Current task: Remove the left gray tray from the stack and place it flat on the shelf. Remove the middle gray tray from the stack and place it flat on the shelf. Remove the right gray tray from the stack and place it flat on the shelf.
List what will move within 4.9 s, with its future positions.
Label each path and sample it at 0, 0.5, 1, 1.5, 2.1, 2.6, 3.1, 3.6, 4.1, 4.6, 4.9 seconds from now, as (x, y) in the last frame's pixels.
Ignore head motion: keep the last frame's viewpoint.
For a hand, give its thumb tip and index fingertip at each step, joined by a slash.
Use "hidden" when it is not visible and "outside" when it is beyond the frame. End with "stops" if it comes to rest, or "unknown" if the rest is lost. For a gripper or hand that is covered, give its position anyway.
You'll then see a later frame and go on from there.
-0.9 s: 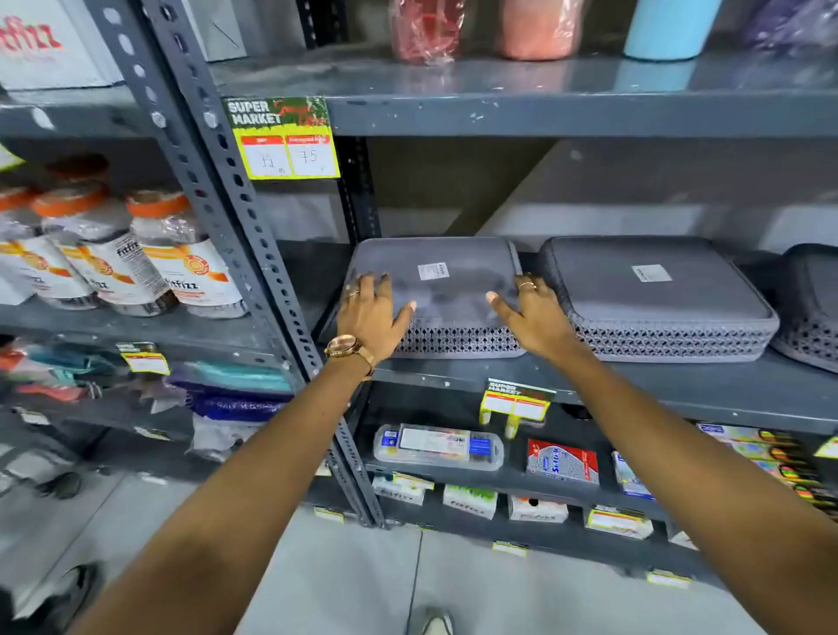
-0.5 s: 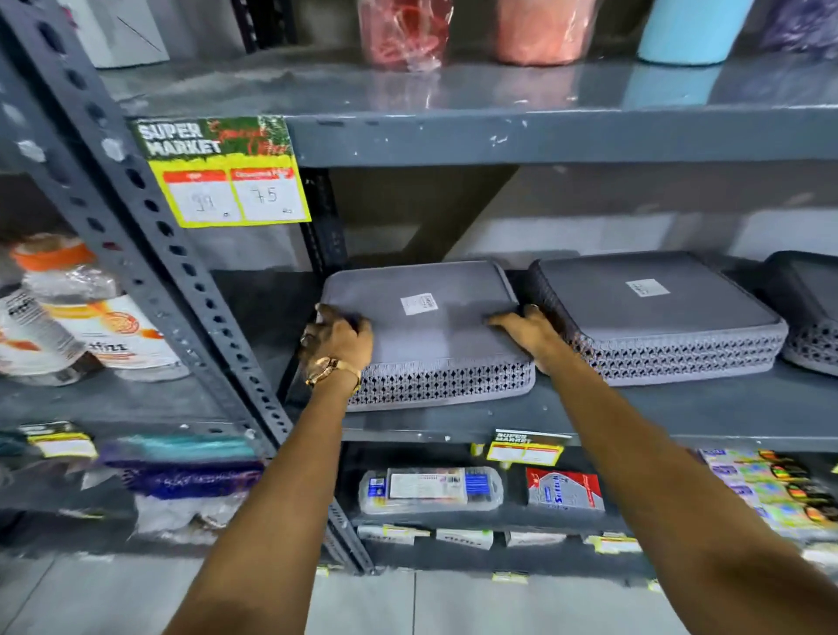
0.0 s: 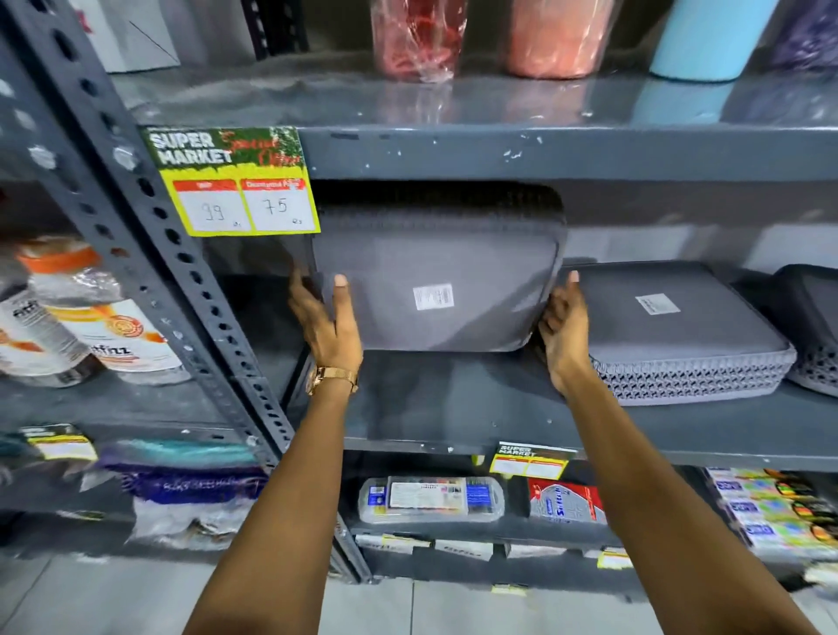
gray perforated plastic tray: (435, 272) (440, 333) (436, 346) (383, 340) stops
gray perforated plastic tray: (670, 329) (670, 329) (670, 329) (676, 333) (696, 305) (731, 306) (690, 352) (704, 352) stops
gray perforated plastic tray: (812, 325) (812, 325) (812, 325) (812, 325) (812, 325) (812, 325) (812, 325) (812, 325) outside outside outside
left hand: (338, 277)/(299, 270) (341, 330)/(351, 330) (351, 365)/(312, 322) (622, 312)/(605, 311) (652, 270)/(576, 272) (614, 265)/(580, 272) (604, 365)/(575, 332) (749, 320)/(735, 305) outside/(830, 300) outside outside
right hand: (565, 276)/(540, 285) (540, 331)/(535, 323) (525, 353)/(534, 355) (720, 304)/(730, 309) (817, 262)/(777, 284) outside/(828, 290) (800, 334)/(787, 329) outside outside outside outside

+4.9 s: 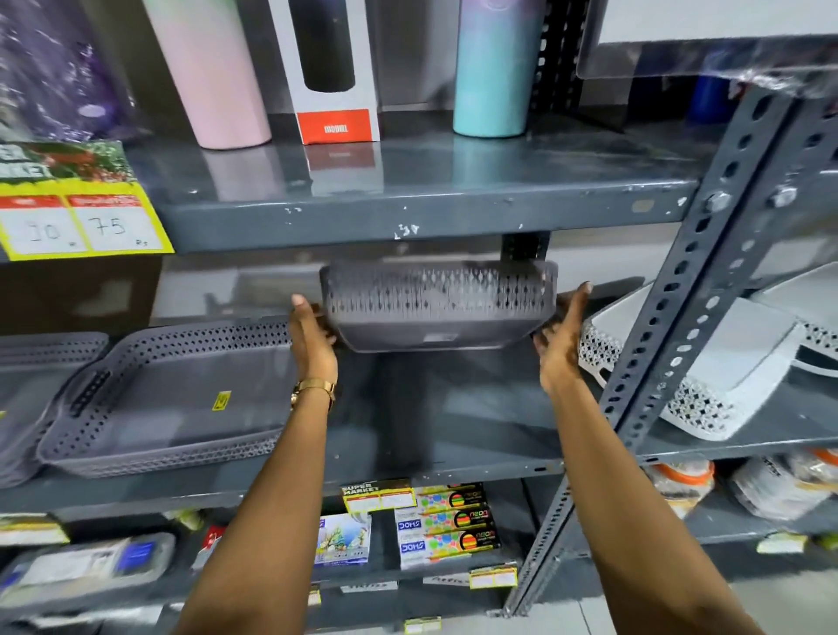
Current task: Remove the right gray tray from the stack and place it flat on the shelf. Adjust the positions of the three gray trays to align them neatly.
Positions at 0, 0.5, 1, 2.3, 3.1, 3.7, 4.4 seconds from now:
gray perforated plastic tray: (29, 399) (29, 399) (29, 399) (32, 388) (2, 425) outside outside
gray perforated plastic tray: (190, 395) (190, 395) (190, 395) (200, 365) (189, 407) stops
gray perforated plastic tray: (439, 305) (438, 363) (428, 367) (402, 349) (413, 397) stops
left hand: (298, 295)/(328, 301) (346, 382)/(337, 365) (256, 376)/(236, 367) (81, 391)/(80, 375) (57, 440)/(50, 422) (59, 439)/(46, 412) (55, 438)/(43, 412)
right hand: (585, 279)/(560, 294) (521, 368)/(540, 366) (347, 359)/(383, 347) (305, 357)/(325, 359) (309, 404)/(328, 412) stops

